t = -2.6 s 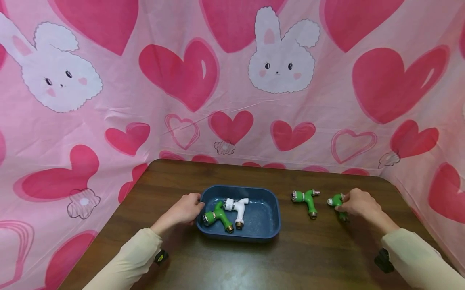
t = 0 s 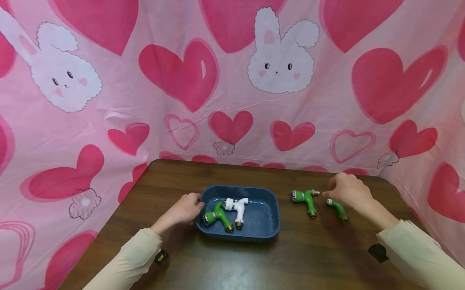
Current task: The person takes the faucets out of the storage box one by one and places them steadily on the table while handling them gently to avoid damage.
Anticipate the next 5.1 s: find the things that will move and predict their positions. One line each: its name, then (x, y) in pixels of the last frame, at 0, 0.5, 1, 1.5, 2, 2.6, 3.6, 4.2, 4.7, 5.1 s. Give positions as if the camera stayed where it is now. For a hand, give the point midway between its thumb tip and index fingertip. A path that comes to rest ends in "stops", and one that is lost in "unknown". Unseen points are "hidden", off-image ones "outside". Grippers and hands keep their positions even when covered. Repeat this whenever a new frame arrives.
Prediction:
right hand: (329, 195) (327, 193) (324, 192) (319, 190) (314, 189) (308, 189) (296, 188) (291, 187) (285, 186) (281, 187)

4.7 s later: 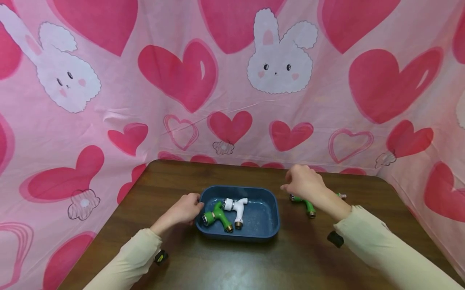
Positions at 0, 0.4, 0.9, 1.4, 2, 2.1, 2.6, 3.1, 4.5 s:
right hand: (284, 186) (280, 187) (276, 188) (271, 190) (265, 192) (264, 193) (260, 194) (255, 201) (244, 201)

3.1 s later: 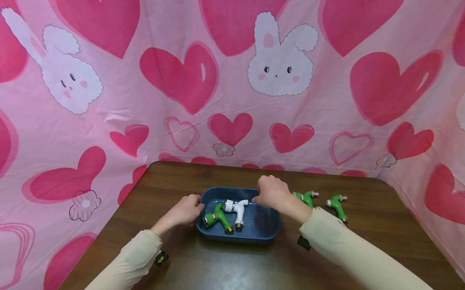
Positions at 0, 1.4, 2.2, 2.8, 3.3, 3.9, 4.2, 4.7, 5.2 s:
right hand: (255, 203) (244, 203) (239, 208) (237, 213) (238, 213) (240, 215) stops

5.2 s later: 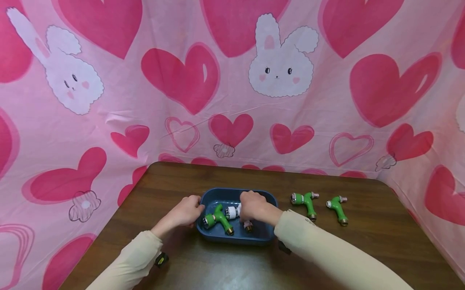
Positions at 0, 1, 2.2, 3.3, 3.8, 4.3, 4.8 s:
white plastic faucet: (240, 213) (241, 213) (241, 210) (242, 208) (244, 208) (246, 207) (249, 205)
right hand: (241, 218) (243, 217) (244, 214) (246, 214) (248, 215) (249, 215) (252, 215)

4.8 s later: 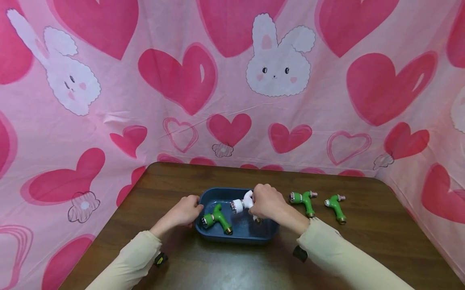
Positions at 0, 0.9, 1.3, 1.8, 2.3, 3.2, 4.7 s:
white plastic faucet: (247, 205) (256, 202) (259, 202) (261, 203) (266, 204) (274, 206) (288, 208)
right hand: (250, 214) (259, 211) (261, 212) (264, 212) (270, 213) (278, 216) (291, 219)

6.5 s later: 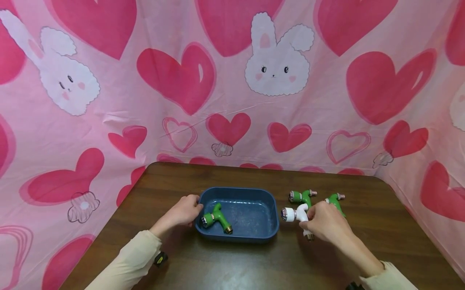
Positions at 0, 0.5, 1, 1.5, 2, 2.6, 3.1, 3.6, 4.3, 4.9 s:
white plastic faucet: (301, 216) (303, 218) (305, 223) (308, 227) (310, 230) stops
right hand: (308, 229) (309, 231) (312, 236) (314, 239) (317, 242) stops

